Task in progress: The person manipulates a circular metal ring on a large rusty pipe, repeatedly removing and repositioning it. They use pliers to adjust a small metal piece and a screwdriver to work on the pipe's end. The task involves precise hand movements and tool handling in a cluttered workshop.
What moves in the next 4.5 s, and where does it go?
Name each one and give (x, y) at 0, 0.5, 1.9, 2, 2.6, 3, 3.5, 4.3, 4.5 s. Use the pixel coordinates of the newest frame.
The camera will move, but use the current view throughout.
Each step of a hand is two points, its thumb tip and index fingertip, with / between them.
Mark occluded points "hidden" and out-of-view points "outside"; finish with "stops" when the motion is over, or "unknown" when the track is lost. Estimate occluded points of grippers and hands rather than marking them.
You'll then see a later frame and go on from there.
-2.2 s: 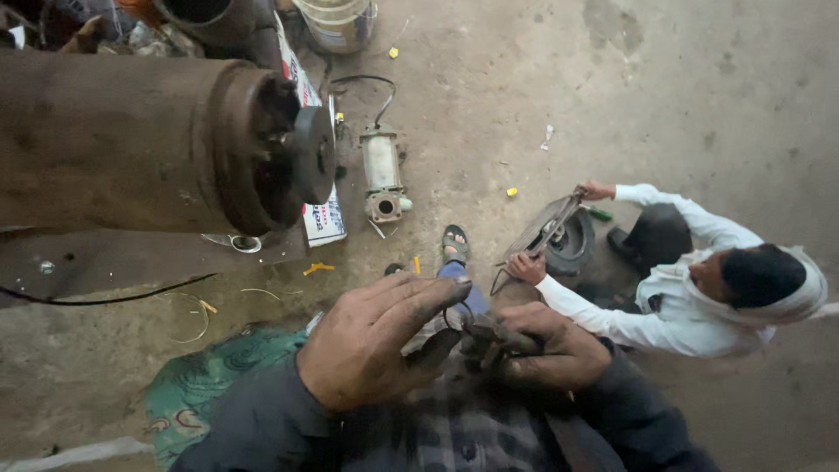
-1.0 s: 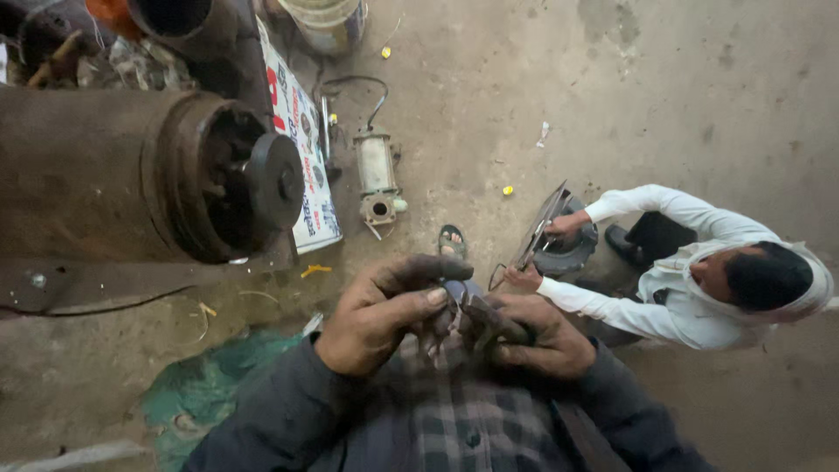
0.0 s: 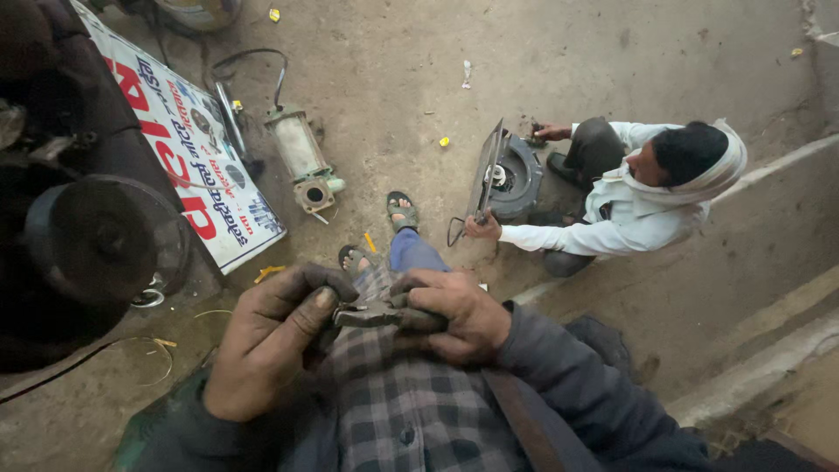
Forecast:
metal pliers: (389, 316) (393, 329) (158, 250) (139, 259) (114, 273) (114, 273) (114, 273) hidden hidden
small thin metal retaining ring: (345, 307) (343, 323) hidden hidden hidden (162, 396) (213, 330) (160, 193) (170, 195)
left hand: (329, 296)/(349, 295) (327, 315)/(345, 310) (152, 432)/(160, 405) (139, 451)/(148, 423) outside/(73, 427) (138, 410)/(168, 399) (198, 334)/(220, 318) (98, 225)/outside (108, 235)/outside
right hand: (407, 346)/(405, 319) (412, 347)/(400, 315) (176, 273)/(164, 255) (152, 282)/(140, 263) (137, 374)/(122, 343) (217, 369)/(198, 352) (227, 316)/(201, 322) (180, 188)/(160, 172) (179, 191)/(157, 151)

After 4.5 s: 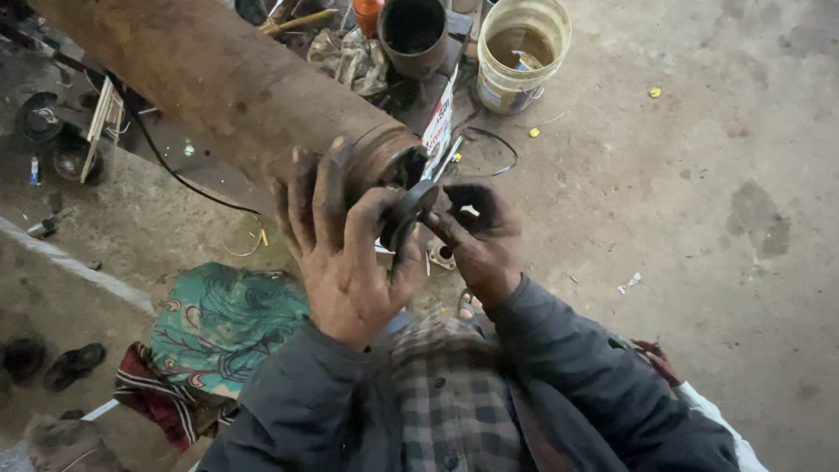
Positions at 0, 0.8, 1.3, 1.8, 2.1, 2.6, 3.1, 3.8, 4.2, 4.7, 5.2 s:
small thin metal retaining ring: (427, 215) (423, 227) (419, 234) (417, 242) (415, 242) (412, 244) hidden hidden hidden hidden hidden
left hand: (413, 227)/(388, 192) (410, 238)/(400, 191) (413, 238)/(399, 185) (424, 236)/(400, 183) (422, 229)/(400, 182) (414, 227)/(399, 188) (431, 227)/(399, 189) stops
right hand: (434, 218)/(447, 191) (433, 224)/(427, 193) (429, 230)/(417, 203) (431, 233)/(425, 204) (432, 234)/(428, 198) (424, 241)/(417, 216) (434, 236)/(428, 200) (431, 236)/(428, 198) (436, 233)/(429, 194) (433, 231)/(429, 201) (436, 229)/(435, 174)

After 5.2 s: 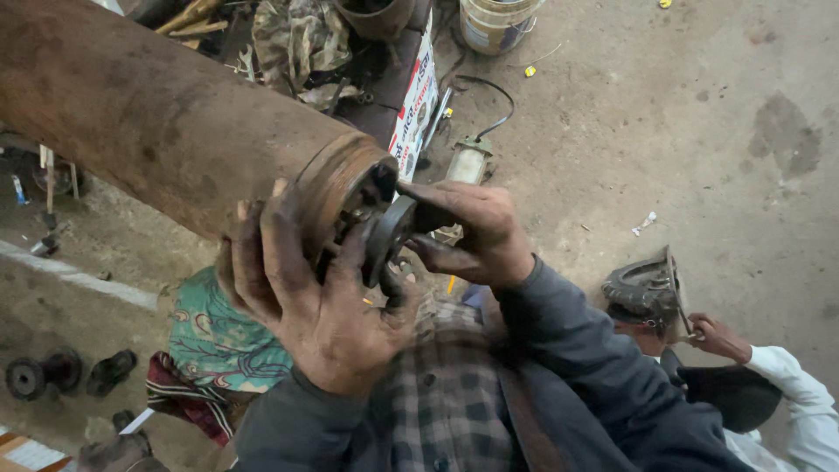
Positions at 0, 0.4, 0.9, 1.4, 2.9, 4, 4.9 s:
right hand: (416, 242)/(404, 185) (419, 240)/(407, 186) (417, 242)/(406, 189) (418, 239)/(407, 190) (423, 243)/(412, 194) (423, 246)/(412, 207) (413, 237)/(413, 195)

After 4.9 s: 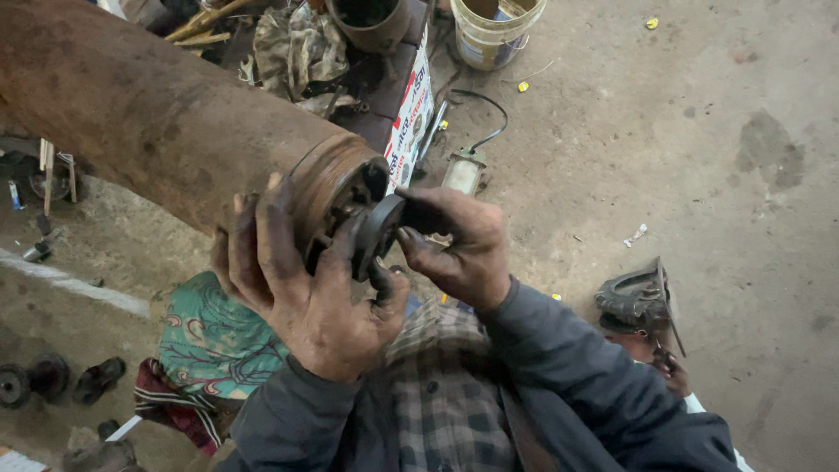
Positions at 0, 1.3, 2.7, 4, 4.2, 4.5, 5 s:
small thin metal retaining ring: hidden hidden (393, 266) (387, 241) (384, 238) (387, 236) hidden
left hand: (393, 257)/(355, 215) (389, 260)/(353, 213) (376, 282)/(337, 223) (377, 261)/(347, 220) (377, 259)/(349, 217) (379, 255)/(346, 216) (381, 254)/(353, 225)
right hand: (402, 233)/(402, 192) (399, 236)/(412, 201) (403, 265)/(421, 265) (399, 257)/(395, 241) (391, 251)/(393, 234) (394, 248)/(395, 234) (404, 223)/(406, 180)

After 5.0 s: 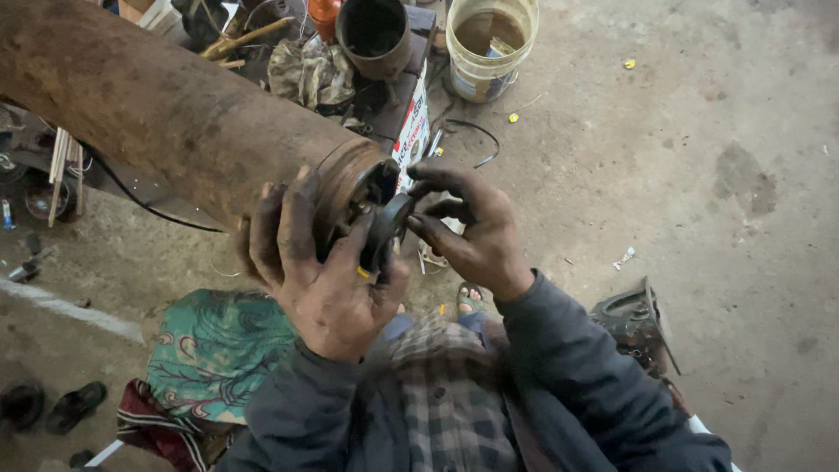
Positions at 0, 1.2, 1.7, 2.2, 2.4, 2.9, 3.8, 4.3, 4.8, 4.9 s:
left hand: (394, 246)/(370, 218) (390, 243)/(352, 217) (418, 239)/(356, 233) (416, 227)/(366, 235) (415, 218)/(367, 232) (411, 221)/(369, 235) (417, 231)/(374, 238) (416, 218)/(367, 227) (414, 226)/(370, 234) (414, 224)/(368, 234)
right hand: (414, 221)/(417, 180) (418, 211)/(406, 174) (417, 201)/(407, 162) (417, 199)/(409, 160) (419, 209)/(410, 162) (419, 203)/(406, 166) (421, 221)/(404, 182) (421, 219)/(406, 180) (416, 217)/(405, 191) (414, 217)/(405, 193)

